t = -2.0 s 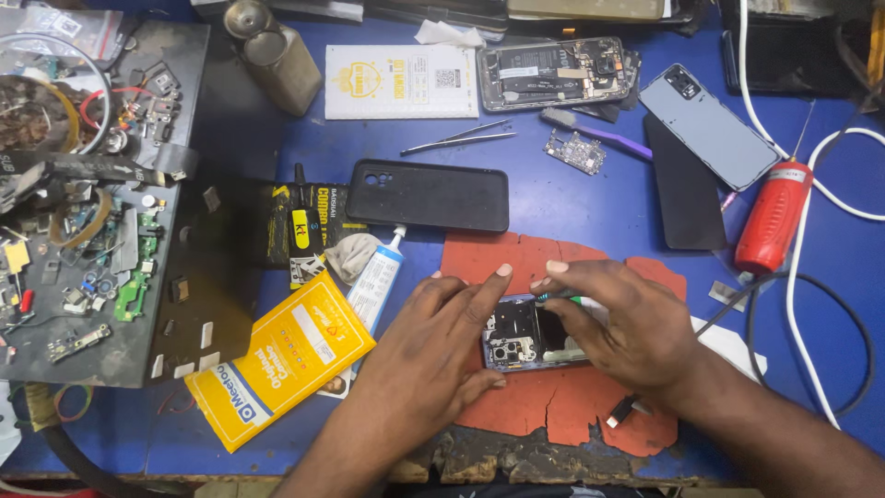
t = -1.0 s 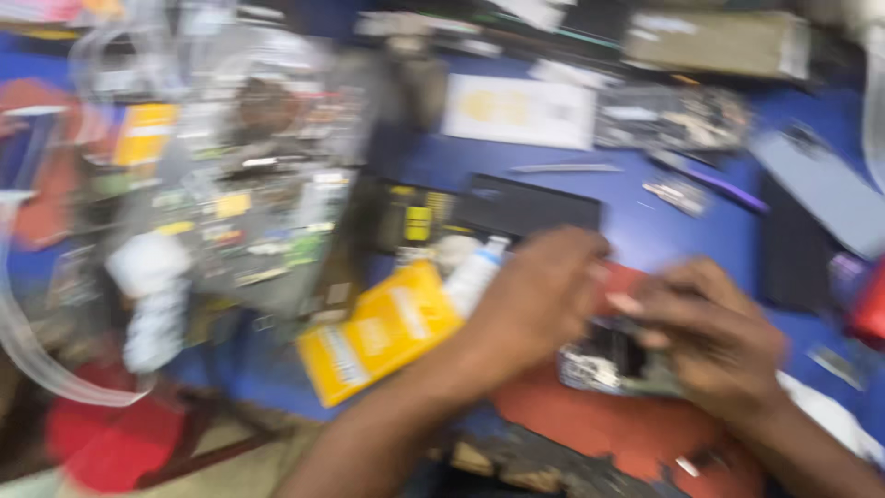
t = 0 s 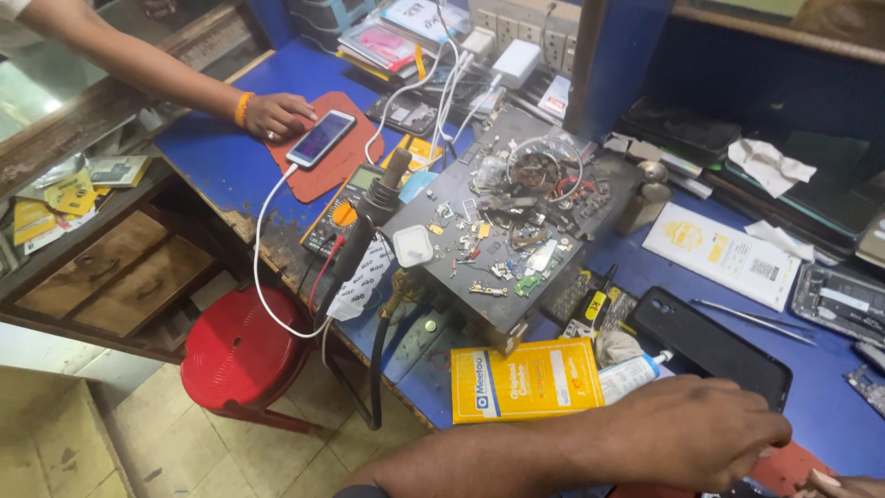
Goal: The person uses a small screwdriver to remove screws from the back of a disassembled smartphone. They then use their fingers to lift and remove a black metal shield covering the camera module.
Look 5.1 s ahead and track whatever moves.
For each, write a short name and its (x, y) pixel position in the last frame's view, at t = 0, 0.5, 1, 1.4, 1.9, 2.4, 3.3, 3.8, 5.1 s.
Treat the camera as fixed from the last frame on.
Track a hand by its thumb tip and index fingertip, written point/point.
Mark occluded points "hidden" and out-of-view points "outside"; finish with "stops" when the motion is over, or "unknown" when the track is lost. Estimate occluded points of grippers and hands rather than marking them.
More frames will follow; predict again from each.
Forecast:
opened blue smartphone: (740, 491) outside outside outside outside outside outside outside outside
left hand: (751, 453)/(772, 444) (744, 454)/(762, 449) (721, 467)/(739, 460) outside/(770, 489) outside/(757, 496) (747, 468)/(752, 458) (718, 357)/(742, 346) (733, 490)/(752, 484) (723, 379)/(716, 364)
right hand: (810, 459)/(768, 409) (809, 458)/(774, 410) outside/(807, 484) outside/(858, 487) outside outside outside/(803, 494) outside outside

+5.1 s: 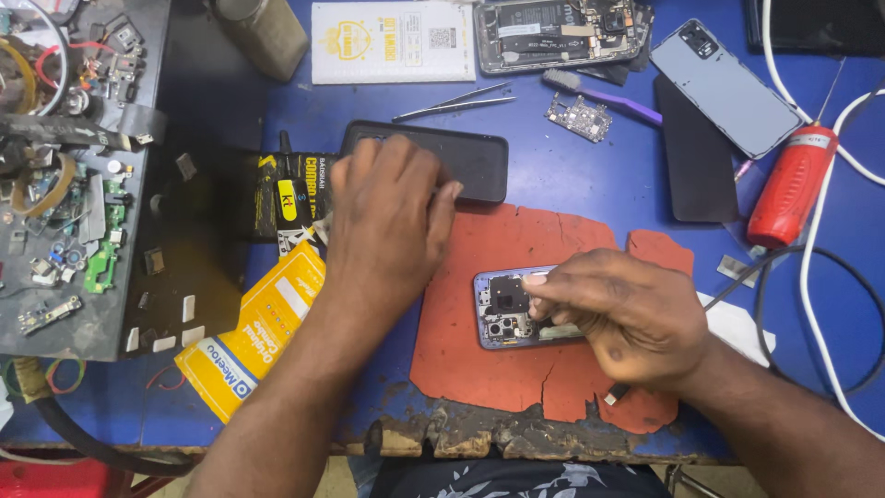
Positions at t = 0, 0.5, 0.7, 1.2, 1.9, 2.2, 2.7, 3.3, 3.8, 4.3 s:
left hand: (455, 190)/(440, 180) (447, 175)/(439, 160) (443, 164)/(441, 151) (503, 297)/(509, 274) (499, 310)/(512, 290) (501, 311)/(515, 290) (495, 275)/(501, 253) (431, 185)/(428, 174) (430, 164)/(431, 146) (484, 262)/(495, 246)
right hand: (566, 305)/(537, 280) (557, 352)/(514, 363) (571, 343)/(512, 339) (576, 334)/(520, 326) (574, 327)/(518, 323) (575, 322)/(525, 313) (592, 322)/(542, 291) (575, 335)/(525, 322) (563, 387)/(515, 366) (591, 361)/(524, 358)

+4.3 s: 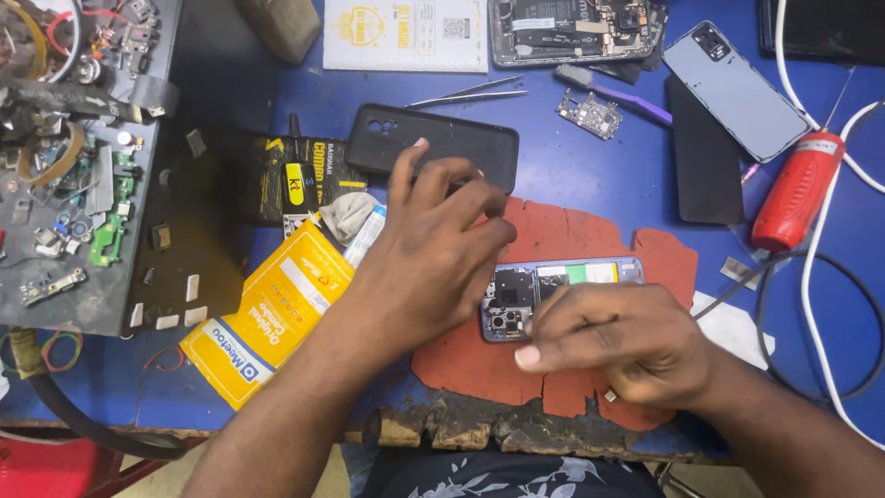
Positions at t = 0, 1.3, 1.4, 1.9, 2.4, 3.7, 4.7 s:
small teal screwdriver: hidden (560, 332) (556, 358) (530, 332) hidden hidden (639, 282)
left hand: (490, 255)/(502, 239) (494, 277)/(506, 260) (495, 278)/(506, 261) (491, 279)/(509, 263) (494, 286)/(511, 273) (497, 315)/(520, 291) (544, 329)/(537, 317)
right hand: (593, 358)/(528, 351) (575, 365)/(527, 349) (548, 390)/(522, 381) (576, 362)/(530, 352) (579, 345)/(527, 342) (591, 329)/(535, 317) (642, 273)/(676, 247)

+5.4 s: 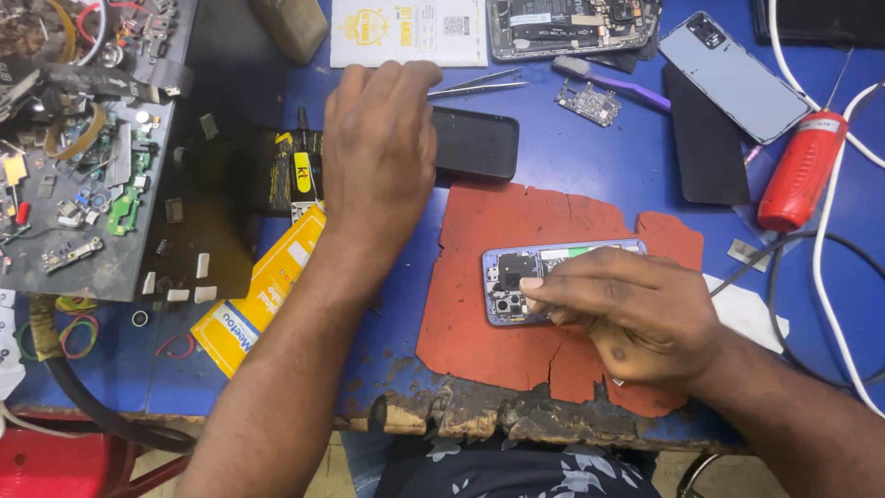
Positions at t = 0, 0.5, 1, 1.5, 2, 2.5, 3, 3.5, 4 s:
small teal screwdriver: (569, 301) (524, 330) hidden hidden hidden hidden (558, 296) (574, 276) (582, 269)
left hand: (423, 108)/(434, 80) (447, 121)/(463, 80) (441, 117)/(458, 73) (479, 212)/(499, 199) (490, 234)/(503, 225) (492, 244)/(499, 241) (503, 291)/(528, 270) (521, 318)/(524, 309) (525, 318)/(516, 304)
right hand: (570, 307)/(537, 284) (548, 361)/(507, 360) (575, 323)/(514, 326) (574, 336)/(526, 327) (587, 331)/(525, 316) (577, 327)/(516, 318) (602, 299)/(569, 276) (617, 278)/(616, 255) (610, 271)/(618, 246)

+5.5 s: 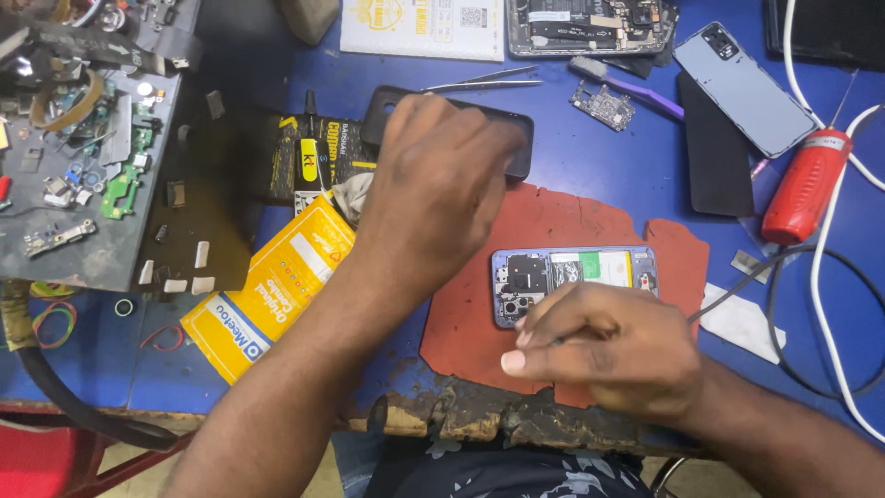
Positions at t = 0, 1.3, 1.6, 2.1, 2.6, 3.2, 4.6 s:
small teal screwdriver: (526, 329) hidden hidden hidden (620, 271) hidden (520, 326)
left hand: (498, 162)/(513, 147) (489, 258)/(506, 248) (491, 257)/(503, 249) (489, 261)/(505, 252) (528, 274)/(531, 257) (475, 143)/(474, 135) (491, 179)/(493, 173)
right hand: (547, 353)/(512, 349) (569, 336)/(524, 332) (574, 341)/(523, 333) (584, 330)/(538, 314) (640, 266)/(648, 235) (559, 315)/(540, 289) (532, 347)/(506, 344)

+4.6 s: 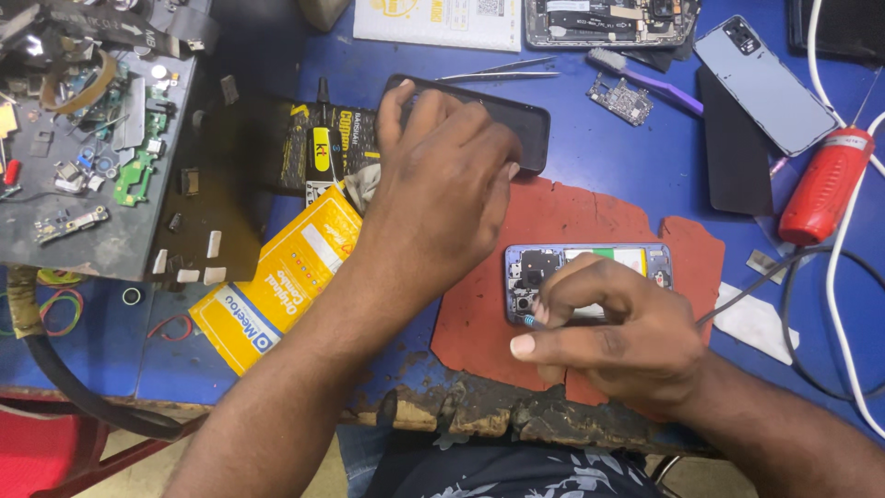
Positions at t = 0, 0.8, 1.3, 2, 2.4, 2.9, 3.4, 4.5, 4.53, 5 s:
small teal screwdriver: (534, 322) hidden hidden hidden (556, 306) (605, 258) (579, 264) (580, 260) (580, 262) (554, 276)
opened blue smartphone: (586, 284) (586, 284) (586, 284) (586, 284) (586, 284) (579, 285) (568, 286) (588, 287) stops
left hand: (507, 172)/(509, 166) (507, 198)/(520, 184) (503, 198)/(518, 185) (504, 198)/(518, 187) (490, 231)/(512, 220) (499, 313)/(501, 310) (499, 320)/(500, 310) (462, 151)/(470, 122) (464, 142)/(474, 114) (493, 121)/(514, 80)
right hand: (545, 344)/(520, 341) (573, 326)/(520, 322) (565, 331)/(515, 326) (561, 326)/(517, 318) (600, 308)/(581, 285) (600, 263)/(611, 215) (595, 267)/(579, 222) (593, 269)/(573, 222) (591, 269)/(573, 220) (564, 286)/(556, 237)

